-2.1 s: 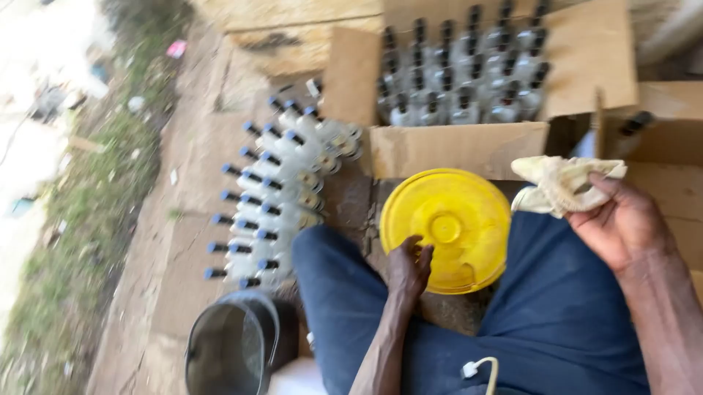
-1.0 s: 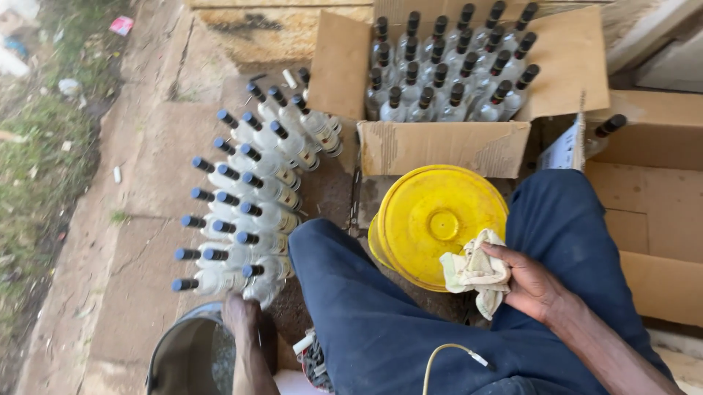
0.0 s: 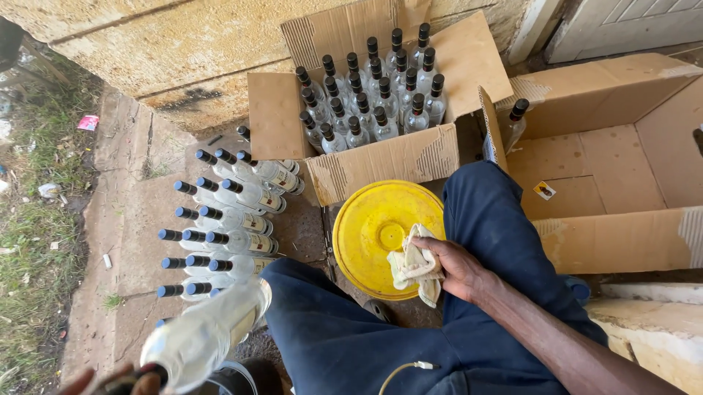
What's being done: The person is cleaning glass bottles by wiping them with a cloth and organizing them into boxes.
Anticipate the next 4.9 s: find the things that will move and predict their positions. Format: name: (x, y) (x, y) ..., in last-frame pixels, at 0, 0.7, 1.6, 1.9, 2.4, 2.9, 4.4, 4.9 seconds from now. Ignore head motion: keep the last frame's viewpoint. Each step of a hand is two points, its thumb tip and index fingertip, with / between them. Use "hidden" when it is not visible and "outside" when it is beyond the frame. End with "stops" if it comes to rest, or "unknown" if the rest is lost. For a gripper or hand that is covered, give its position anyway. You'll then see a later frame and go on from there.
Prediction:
cream wiping cloth: (415, 264) (431, 229) (357, 221) (371, 212) (396, 218) (413, 257) (399, 236) (412, 221)
clear glass bottle with black cap: (203, 335) (376, 218) (368, 232) (375, 227) (377, 224) (386, 226) (393, 233) (386, 223)
left hand: (59, 341)/(82, 322) (384, 208)/(358, 177) (407, 228)/(379, 198) (411, 227)/(382, 202) (401, 225)/(368, 196) (415, 235)/(379, 202) (414, 248)/(374, 218) (409, 244)/(363, 215)
right hand: (415, 235)/(411, 246) (449, 203)/(434, 209) (338, 208)/(347, 209) (360, 153)/(362, 195) (389, 191)/(389, 204) (407, 220)/(390, 192) (404, 202)/(389, 217) (396, 183)/(376, 184)

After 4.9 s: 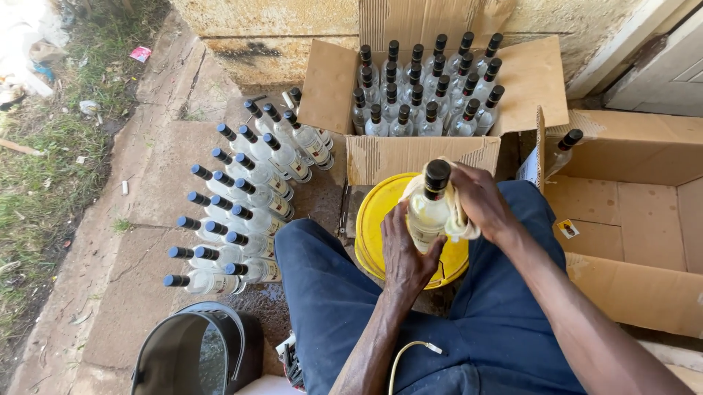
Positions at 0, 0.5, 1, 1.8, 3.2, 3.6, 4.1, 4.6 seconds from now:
cream wiping cloth: (458, 214) (417, 205) (406, 205) (401, 218) (407, 190) (410, 212) (409, 195) (408, 211)
clear glass bottle with black cap: (428, 212) (402, 209) (385, 201) (388, 200) (394, 203) (392, 201) (398, 207) (400, 199)
left hand: (446, 237)/(406, 199) (424, 223)/(378, 196) (410, 211)/(366, 194) (382, 219)/(365, 199) (419, 220)/(374, 194) (421, 217)/(378, 201) (419, 223)/(379, 194) (415, 217)/(382, 195)
right hand: (453, 173)/(430, 171) (419, 175)/(406, 186) (406, 175)/(390, 168) (416, 207)/(420, 185) (401, 161)/(380, 156) (426, 199)/(416, 187) (410, 171)/(396, 169) (411, 188)/(407, 169)

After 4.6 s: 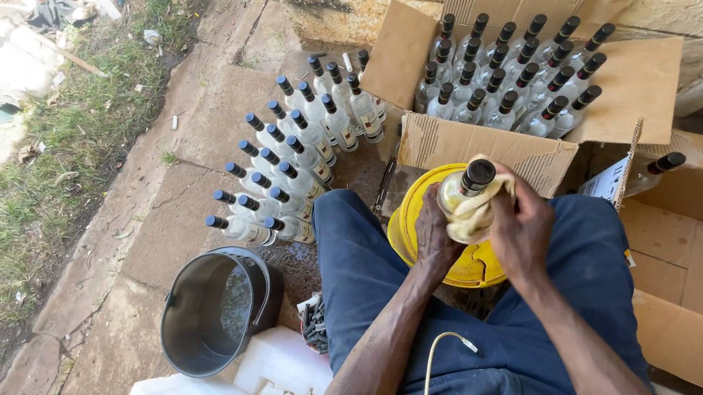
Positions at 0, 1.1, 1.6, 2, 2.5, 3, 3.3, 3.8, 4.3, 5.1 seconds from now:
cream wiping cloth: (479, 211) (463, 183) (466, 210) (495, 202) (507, 198) (467, 170) (486, 161) (506, 215) (490, 197) (488, 199)
clear glass bottle with black cap: (461, 194) (456, 200) (452, 191) (465, 200) (461, 203) (459, 205) (463, 200) (477, 203) (464, 197) (463, 199)
left hand: (475, 217)/(442, 186) (480, 220)/(436, 187) (456, 209)/(414, 188) (472, 228)/(438, 187) (478, 225)/(440, 188) (482, 223)/(439, 185) (485, 223)/(446, 186) (490, 241)/(451, 189) (485, 155)/(478, 142) (486, 167)/(464, 163)
right hand: (490, 186)/(488, 164) (456, 164)/(438, 155) (475, 206)/(479, 186) (502, 184)/(494, 160) (518, 191)/(510, 185) (484, 145)/(470, 160) (494, 151)/(480, 151) (496, 201)/(490, 198) (498, 181)/(491, 161) (488, 174)/(482, 185)

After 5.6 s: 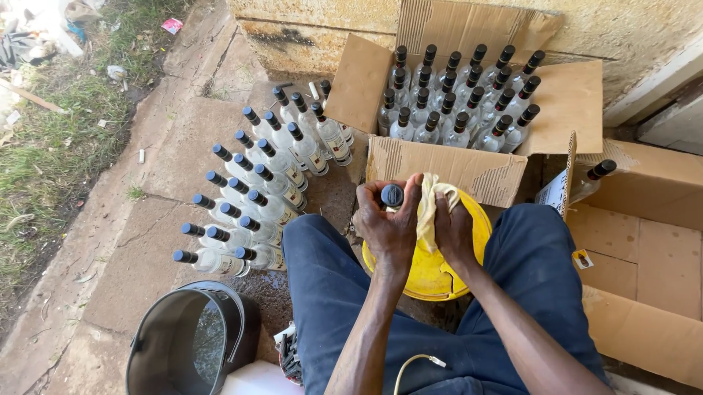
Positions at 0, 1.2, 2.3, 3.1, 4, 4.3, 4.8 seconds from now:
cream wiping cloth: (433, 208) (447, 216) (448, 193) (426, 197) (443, 260) (417, 232) (462, 186)
clear glass bottle with black cap: (400, 214) (417, 220) (446, 235) (449, 243) (453, 225) (459, 241) (452, 234)
left hand: (421, 178)/(391, 187) (431, 235)/(413, 218) (432, 320)/(454, 296) (445, 324)/(458, 305) (457, 329)/(463, 311) (467, 326)/(470, 312) (453, 325)/(464, 295)
right hand: (439, 195)/(434, 209) (445, 198)/(442, 212) (444, 182)/(447, 187) (417, 193)/(427, 187) (440, 258)/(436, 246) (426, 231)/(428, 235) (464, 191)/(465, 195)

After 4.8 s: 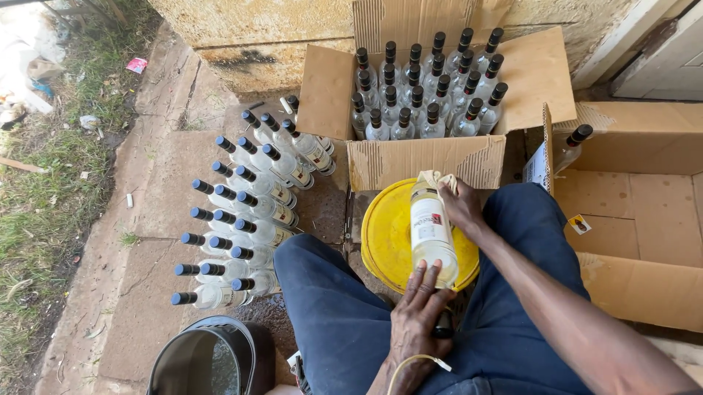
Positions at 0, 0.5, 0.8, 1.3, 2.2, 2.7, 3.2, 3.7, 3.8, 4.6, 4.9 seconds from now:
cream wiping cloth: (439, 182) (376, 245) (389, 235) (414, 194) (387, 240) (389, 230) (387, 219) (417, 190) (418, 205) (423, 200) (449, 228)
clear glass bottle with black cap: (432, 236) (393, 223) (390, 239) (391, 236) (374, 253) (376, 257) (384, 253) (392, 244) (392, 243) (401, 256) (402, 284)
left hand: (448, 327)/(452, 296) (401, 287)/(382, 271) (399, 288)/(387, 271) (398, 287)/(382, 270) (385, 291)/(366, 283) (386, 289)/(367, 288) (384, 286)/(372, 289) (391, 292)/(376, 284) (390, 290)/(373, 284) (379, 296)/(372, 298) (349, 326)/(349, 325)
right hand: (442, 187)/(444, 190) (389, 274)/(377, 252) (373, 215)/(381, 203) (420, 207)/(424, 200) (385, 220)/(385, 192) (389, 216)/(377, 200) (385, 212)/(376, 202) (421, 192)/(424, 181) (415, 209)/(422, 191) (422, 196)/(425, 187) (447, 197)/(427, 215)

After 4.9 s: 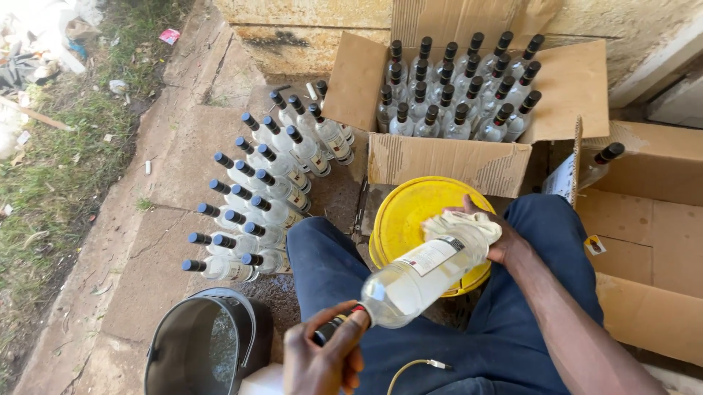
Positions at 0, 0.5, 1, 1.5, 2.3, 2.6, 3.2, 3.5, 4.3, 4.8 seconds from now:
cream wiping cloth: (467, 230) (471, 252) (482, 283) (422, 227) (449, 248) (451, 253) (442, 248) stops
clear glass bottle with black cap: (415, 279) (422, 278) (459, 284) (406, 260) (403, 249) (411, 249) (422, 251) (437, 234) outside (655, 188)
left hand: (362, 311)/(361, 311) (386, 299)/(367, 292) (499, 328)/(500, 267) (365, 245)/(384, 232) (319, 258)/(351, 236) (358, 256)/(379, 243) (423, 230)/(411, 215) (467, 214)/(428, 185) (457, 282)/(435, 270) (437, 282)/(420, 273)
right hand: (469, 199)/(445, 215) (471, 233)/(452, 232) (508, 291)/(481, 235) (425, 227)/(418, 216) (466, 213)/(447, 220) (467, 217)/(450, 228) (444, 241)/(444, 218) (427, 245)/(425, 217) outside (689, 171)/outside

